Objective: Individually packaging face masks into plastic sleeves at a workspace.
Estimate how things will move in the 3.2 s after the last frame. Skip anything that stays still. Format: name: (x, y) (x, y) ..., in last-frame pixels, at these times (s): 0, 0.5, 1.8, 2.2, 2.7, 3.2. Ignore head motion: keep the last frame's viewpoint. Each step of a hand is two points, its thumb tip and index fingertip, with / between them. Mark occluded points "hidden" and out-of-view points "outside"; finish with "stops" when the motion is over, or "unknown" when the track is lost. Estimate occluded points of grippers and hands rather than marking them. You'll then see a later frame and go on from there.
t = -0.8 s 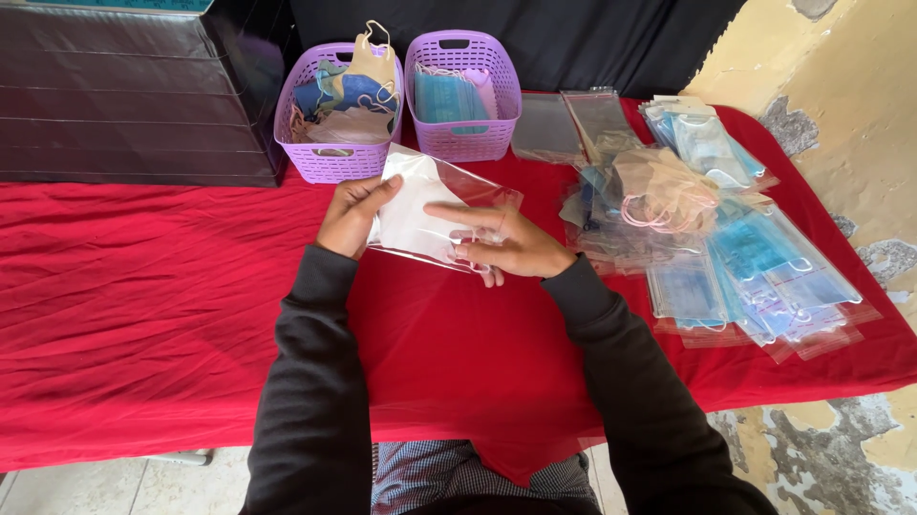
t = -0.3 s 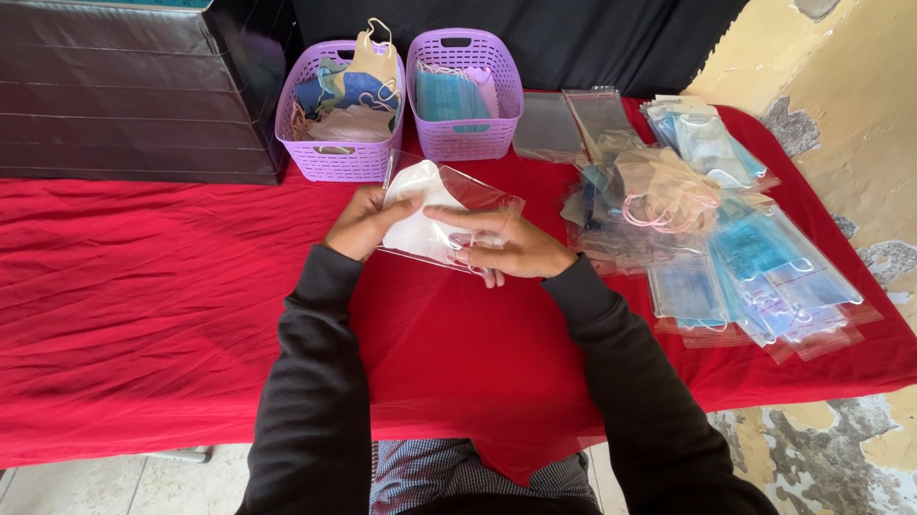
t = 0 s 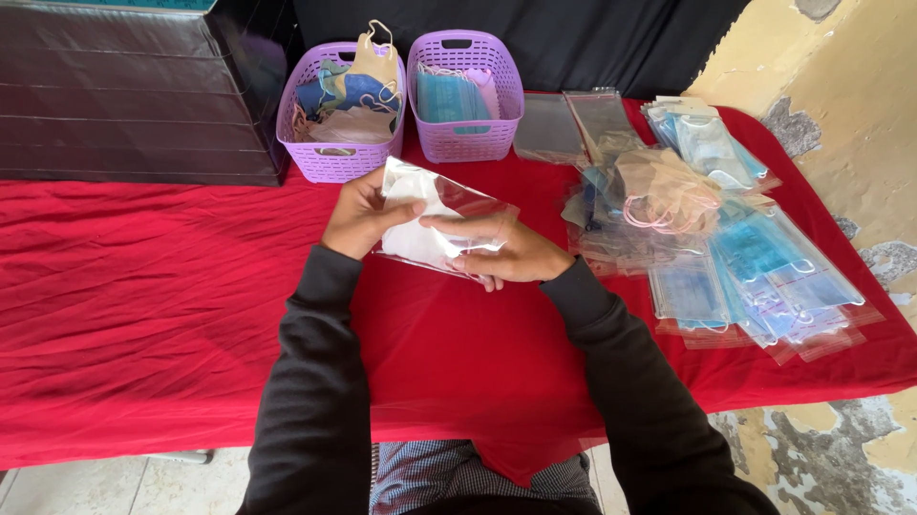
white face mask: (417, 217) (423, 215) (410, 188) (397, 179) (423, 182) (673, 164)
clear plastic sleeve: (441, 220) (446, 220) (427, 189) (416, 180) (436, 182) (668, 170)
left hand: (430, 210)/(425, 178) (428, 206)/(419, 164) (372, 164)/(381, 173) (356, 161)/(368, 169) (374, 167)/(385, 173) (399, 177)/(412, 181)
right hand: (459, 264)/(427, 223) (459, 268)/(420, 208) (470, 213)/(452, 194) (473, 197)/(468, 195) (468, 190)/(465, 182) (679, 193)/(685, 190)

